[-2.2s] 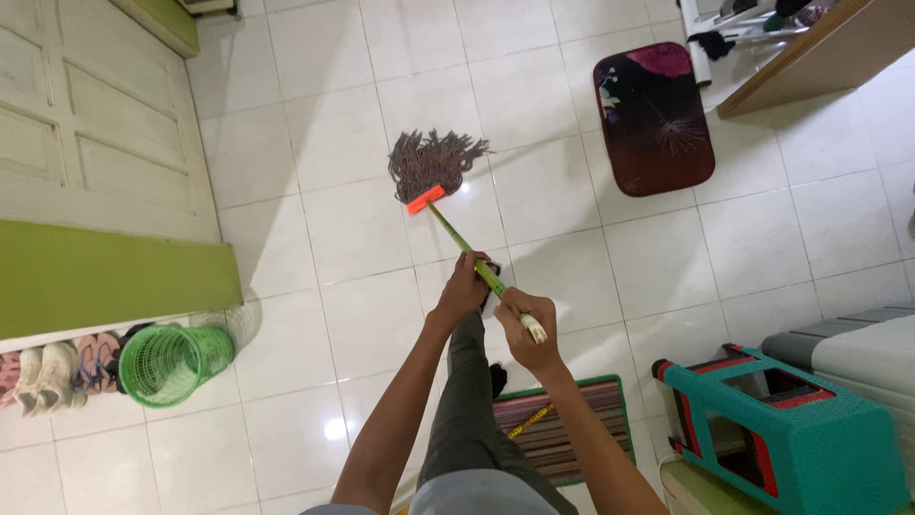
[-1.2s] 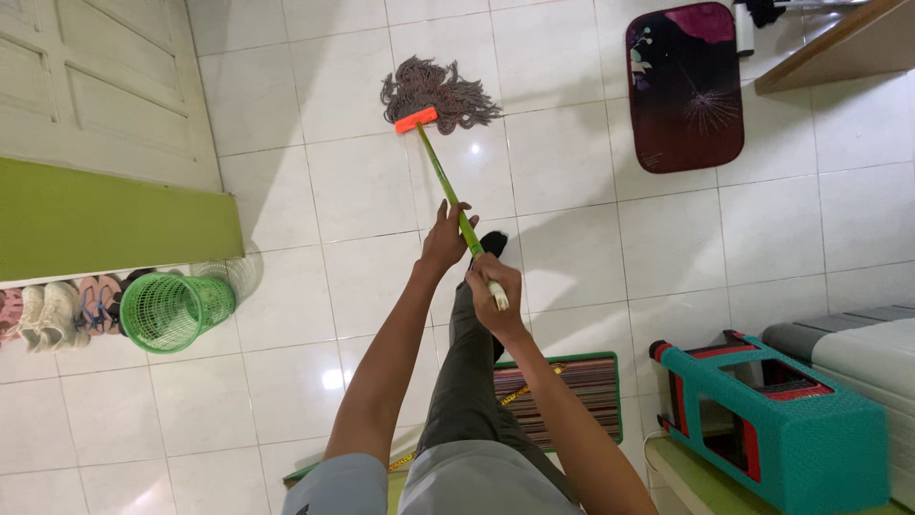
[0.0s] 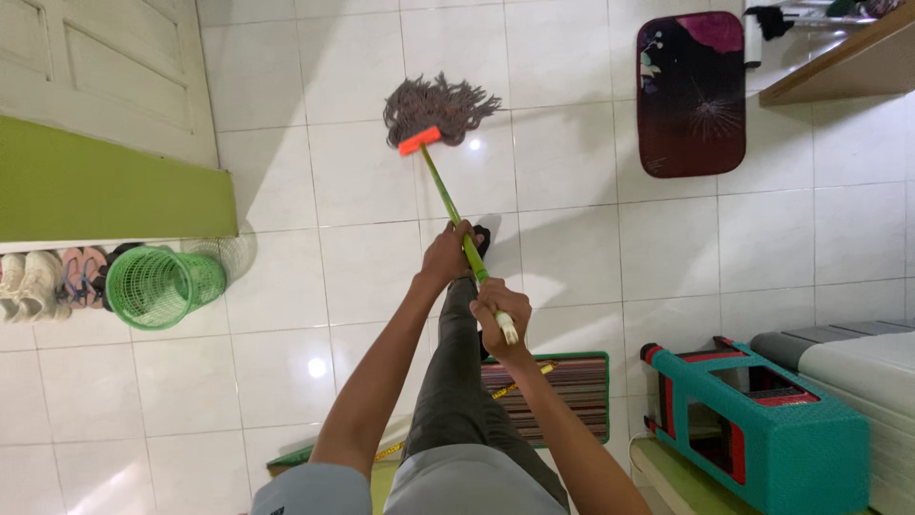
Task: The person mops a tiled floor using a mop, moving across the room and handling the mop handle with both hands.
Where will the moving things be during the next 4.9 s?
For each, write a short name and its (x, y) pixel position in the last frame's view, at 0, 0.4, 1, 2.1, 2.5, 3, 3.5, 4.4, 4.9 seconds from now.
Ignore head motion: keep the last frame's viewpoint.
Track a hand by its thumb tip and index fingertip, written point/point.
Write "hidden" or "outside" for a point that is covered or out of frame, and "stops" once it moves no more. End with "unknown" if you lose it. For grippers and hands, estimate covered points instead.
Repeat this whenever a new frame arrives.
string mop with green handle and orange clamp: (420, 142) (398, 134) (386, 157) (418, 271) (405, 296) (325, 305) (323, 338) (326, 367) (303, 363)
left hand: (482, 242)/(469, 239) (459, 238)/(451, 215) (451, 251)/(438, 226) (428, 345)/(434, 313) (392, 356)/(409, 330) (305, 323)/(324, 306) (213, 449)/(231, 433) (206, 458)/(181, 467) (152, 488)/(131, 494)
right hand: (476, 303)/(496, 317) (449, 295)/(475, 304) (438, 302)/(454, 312) (360, 424)/(367, 442) (307, 411)/(304, 430) (234, 387)/(229, 414) (260, 369)/(279, 368) (249, 405)/(257, 388) (258, 378)/(263, 370)

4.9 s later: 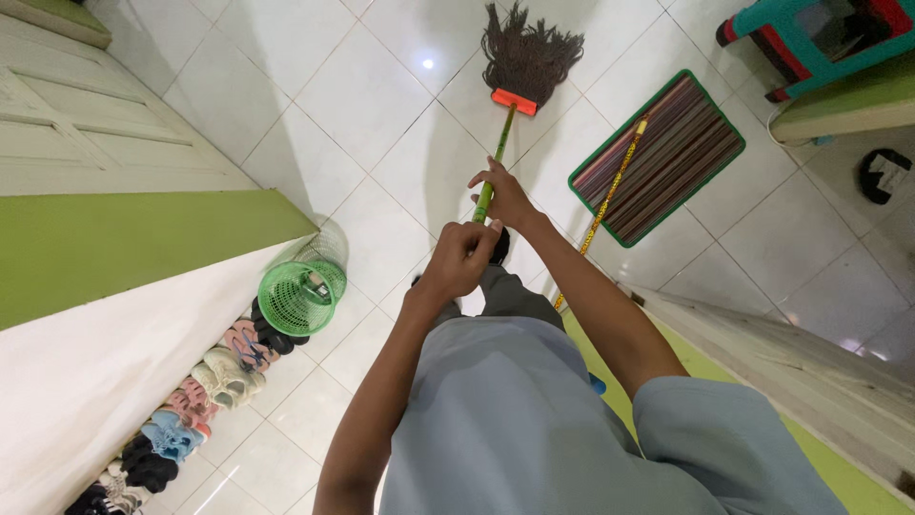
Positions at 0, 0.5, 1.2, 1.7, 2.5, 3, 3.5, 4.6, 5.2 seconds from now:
string mop with green handle and orange clamp: (513, 103) (486, 128) (434, 151) (390, 171) (397, 119) (371, 103) (373, 114) (368, 190) (341, 241)
left hand: (499, 225)/(484, 252) (462, 252)/(450, 280) (407, 304)/(402, 329) (379, 340)/(370, 368) (400, 309)/(392, 337) (448, 256)/(446, 279) (423, 252)/(428, 242) (472, 239)/(460, 233) (462, 264)/(449, 262)
right hand: (474, 199)/(473, 188) (454, 206)/(456, 200) (419, 241)/(415, 235) (390, 265)/(387, 263) (410, 228)/(407, 220) (400, 264)/(407, 234) (443, 254)/(451, 253) (465, 304)/(477, 322) (476, 362)/(498, 370)

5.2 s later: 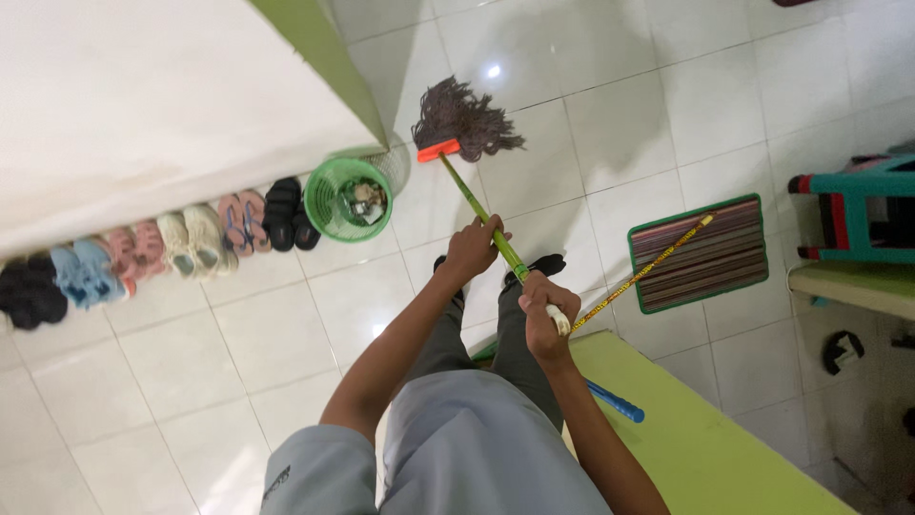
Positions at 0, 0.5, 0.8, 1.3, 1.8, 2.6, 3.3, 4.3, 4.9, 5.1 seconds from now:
string mop with green handle and orange clamp: (439, 150) (419, 157) (420, 143) (436, 154) (443, 148) (397, 31) (408, 48) (391, 56) outside outside
left hand: (509, 236)/(496, 230) (503, 238)/(491, 232) (494, 228)/(483, 218) (512, 239)/(495, 224) (503, 226)/(485, 204) (469, 171)/(453, 150) (468, 177)/(463, 145) (452, 198)/(454, 183) (449, 141)/(454, 126) (448, 125)/(454, 110)
right hand: (524, 298)/(539, 314) (528, 321)/(540, 328) (510, 301)/(520, 308) (514, 283)/(526, 298) (512, 271)/(523, 280) (479, 226)/(493, 236) (479, 198)/(498, 213) (473, 227)/(484, 235) (422, 179)/(421, 160) (423, 171)/(419, 152)

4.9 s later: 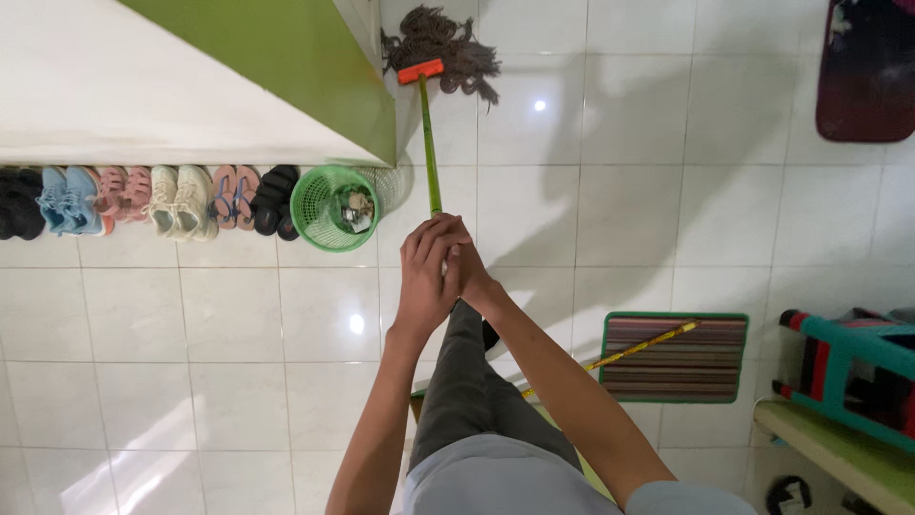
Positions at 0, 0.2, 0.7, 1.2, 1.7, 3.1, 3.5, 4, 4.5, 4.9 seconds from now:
string mop with green handle and orange clamp: (420, 72) (423, 64) (440, 4) outside (442, 2) (508, 85) (517, 95) (565, 40) (579, 30) (578, 60)
left hand: (454, 252)/(463, 239) (458, 236)/(469, 224) (464, 159)/(474, 147) (482, 120)/(483, 109) (511, 131)/(508, 152) (543, 214)/(530, 241) (536, 236)/(530, 257) (554, 226)/(544, 249) (604, 205)/(589, 232) (602, 218)/(590, 243)
right hand: (421, 252)/(426, 231) (425, 244)/(427, 224) (438, 174)/(433, 149) (450, 134)/(452, 126) (467, 146)/(463, 137) (491, 189)/(507, 193) (494, 199)/(507, 205) (519, 168)/(526, 172) (539, 157)/(549, 164) (536, 177)/(553, 185)

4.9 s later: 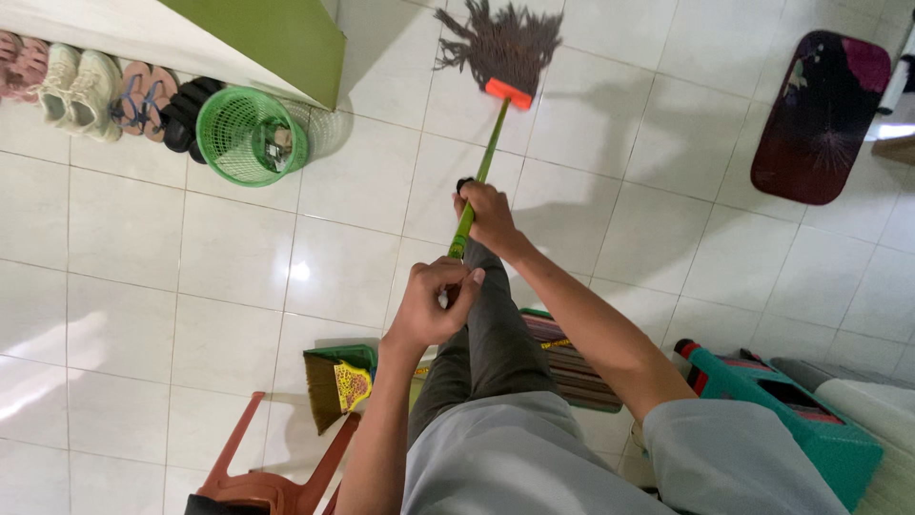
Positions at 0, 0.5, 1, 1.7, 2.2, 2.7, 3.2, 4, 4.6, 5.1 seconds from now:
string mop with green handle and orange clamp: (508, 94) (475, 128) (473, 108) outside (512, 12) (458, 51) (401, 97) (332, 120) (351, 121) (399, 104)
left hand: (480, 274)/(463, 296) (407, 281)/(404, 313) (394, 271)/(389, 304) (494, 171)/(483, 201) (490, 177)/(477, 209) (448, 213)/(444, 242) (386, 240)/(389, 278) (366, 243)/(378, 246) (391, 193)/(393, 176) (461, 172)/(458, 130)
right hand: (453, 198)/(469, 210) (416, 215)/(433, 224) (408, 201)/(424, 211) (468, 118)/(483, 128) (456, 131)/(473, 140) (421, 156)/(437, 161) (375, 191)/(401, 196) (356, 265)/(356, 226) (406, 220)/(406, 211) (448, 185)/(463, 192)

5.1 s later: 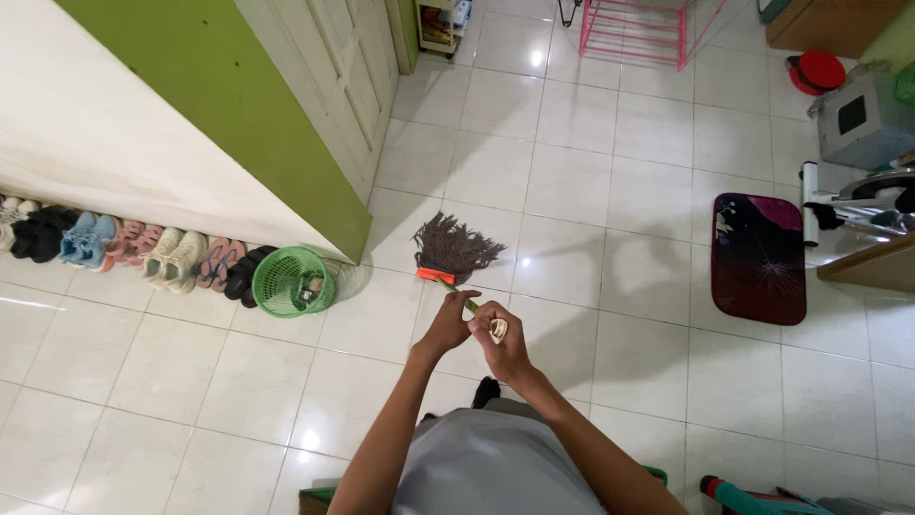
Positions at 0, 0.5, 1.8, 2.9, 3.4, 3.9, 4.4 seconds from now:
string mop with green handle and orange clamp: (436, 276) (441, 270) (402, 201) (388, 241) (391, 241) (385, 218) (381, 216)
left hand: (480, 323)/(476, 293) (486, 315)/(480, 305) (455, 276)/(453, 267) (438, 319)/(433, 311) (432, 335)/(428, 318) (420, 327)/(415, 306) (414, 310)/(411, 295)
right hand: (475, 326)/(486, 330) (489, 325)/(501, 337) (460, 296)/(466, 309) (433, 343)/(430, 355) (408, 369)/(412, 383) (392, 368)/(395, 381) (384, 348)/(383, 356)

